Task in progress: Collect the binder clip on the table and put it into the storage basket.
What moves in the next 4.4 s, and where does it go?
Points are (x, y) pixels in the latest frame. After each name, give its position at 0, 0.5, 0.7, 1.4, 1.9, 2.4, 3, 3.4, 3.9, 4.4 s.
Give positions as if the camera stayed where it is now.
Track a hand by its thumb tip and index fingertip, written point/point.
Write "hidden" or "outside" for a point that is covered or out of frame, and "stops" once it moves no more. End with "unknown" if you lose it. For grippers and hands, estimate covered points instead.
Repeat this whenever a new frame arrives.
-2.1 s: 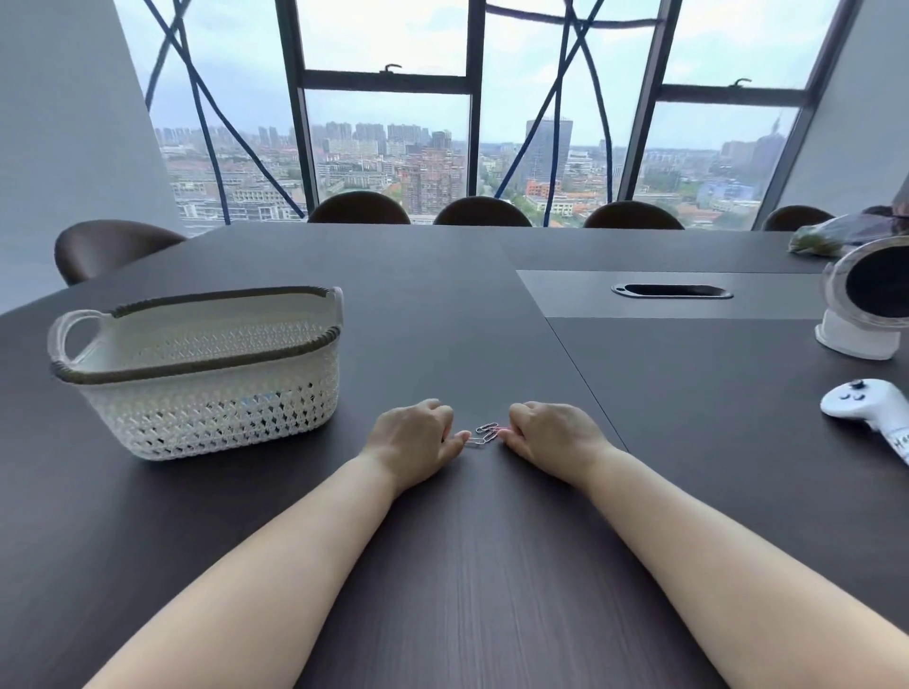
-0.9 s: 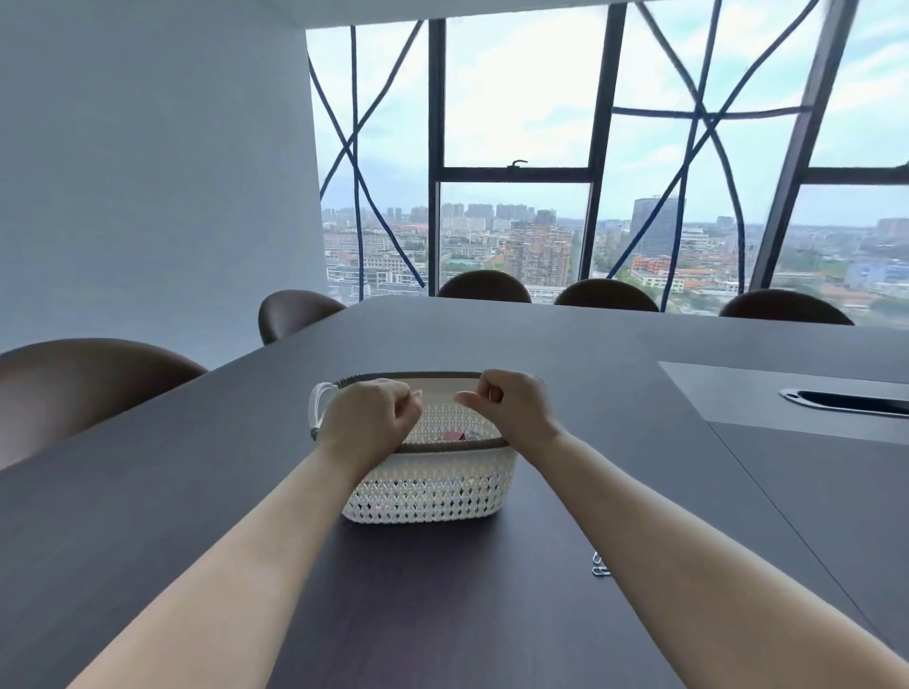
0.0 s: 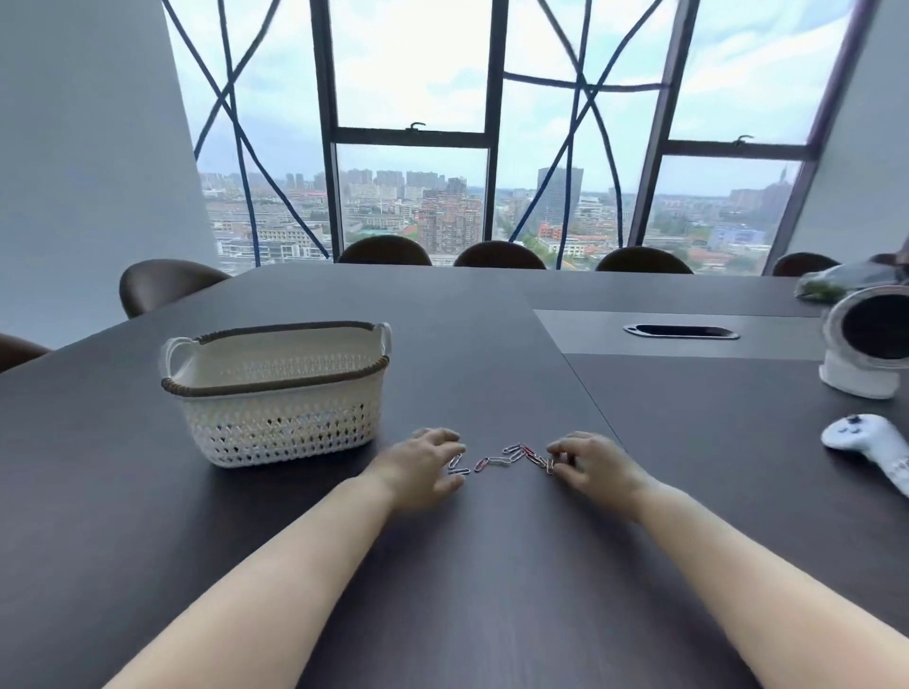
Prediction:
red paper clip: (527, 452) (527, 452) (527, 452) (510, 458) (553, 406) hidden hidden hidden hidden hidden
left hand: (464, 472)/(466, 441) (466, 465)/(463, 454) (469, 467)/(464, 459) (464, 464)/(454, 462) (458, 445)/(465, 444) (460, 438)/(476, 452) (492, 459)/(485, 458) (478, 437)/(468, 441) (493, 447)/(475, 444) (485, 458)/(471, 457)
right hand: (554, 464)/(544, 452) (523, 460)/(511, 446) (507, 460)/(510, 434) (507, 450)/(510, 451) (549, 413)/(548, 417) (580, 410)/(589, 424) (559, 473)/(564, 473) (560, 436)/(564, 446) (534, 452)/(551, 461) (534, 466)/(534, 467)

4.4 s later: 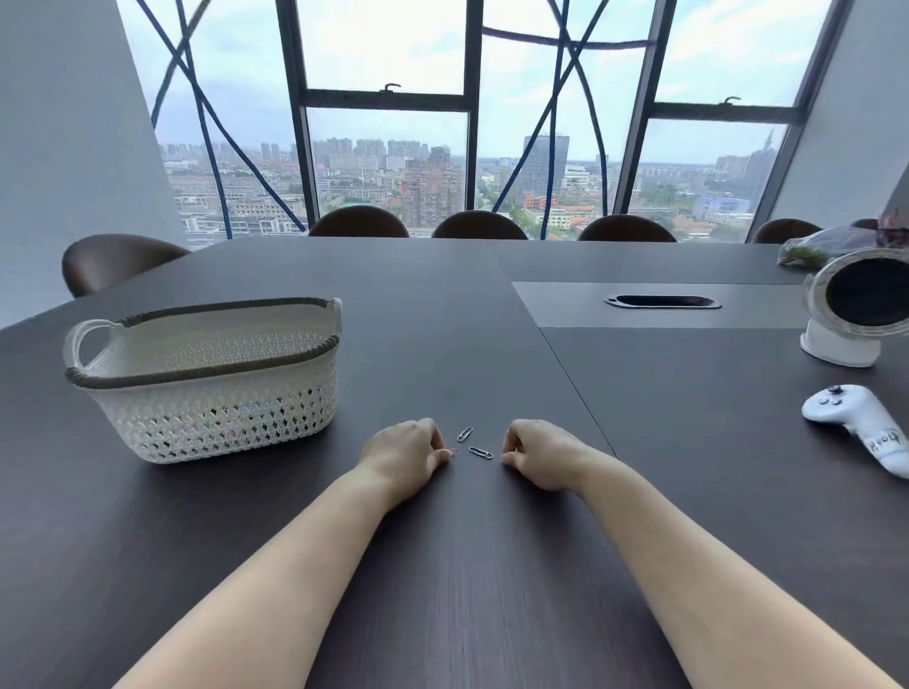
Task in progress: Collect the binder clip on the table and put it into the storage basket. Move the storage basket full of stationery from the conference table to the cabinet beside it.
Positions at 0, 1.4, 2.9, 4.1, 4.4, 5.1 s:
white woven storage basket: (213, 379) (213, 379) (213, 379) (213, 379) (228, 354) (44, 365)
silver paper clip: (480, 453) (516, 418) hidden hidden hidden hidden
left hand: (451, 444)/(436, 443) (469, 430)/(461, 422) (183, 318)/(206, 318) (143, 337)/(133, 310) (112, 348)/(87, 312) outside
right hand: (503, 450)/(504, 451) (517, 418)/(525, 427) (258, 267)/(261, 302) (285, 334)/(306, 289) (323, 321)/(323, 290) (203, 316)/(198, 277)

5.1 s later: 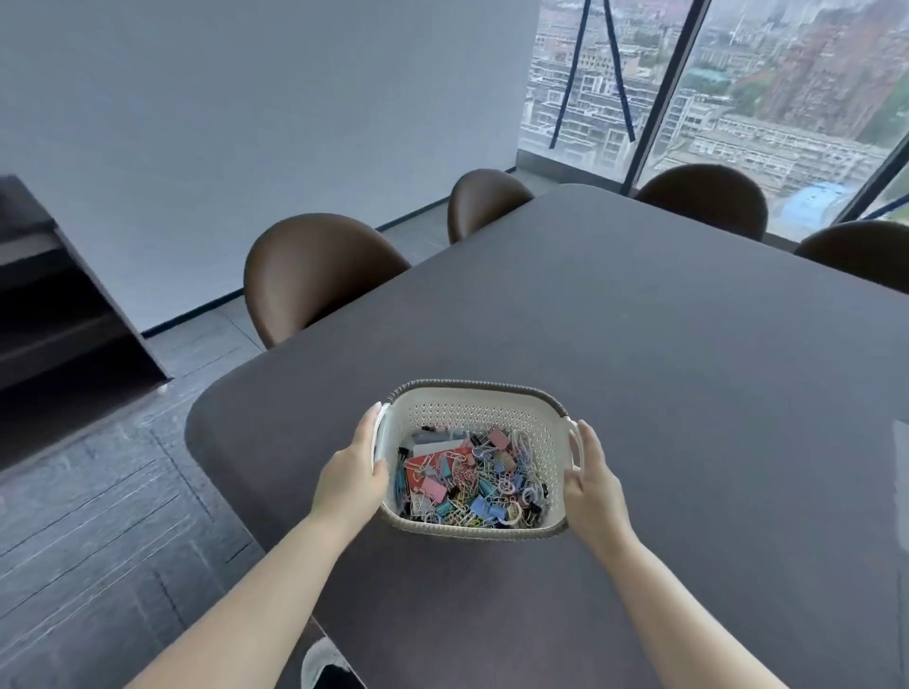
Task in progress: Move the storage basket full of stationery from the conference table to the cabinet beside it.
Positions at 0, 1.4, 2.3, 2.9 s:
white woven storage basket: (473, 459) outside outside outside
left hand: (377, 452)/(375, 395) outside outside outside
right hand: (574, 473)/(579, 420) outside outside outside

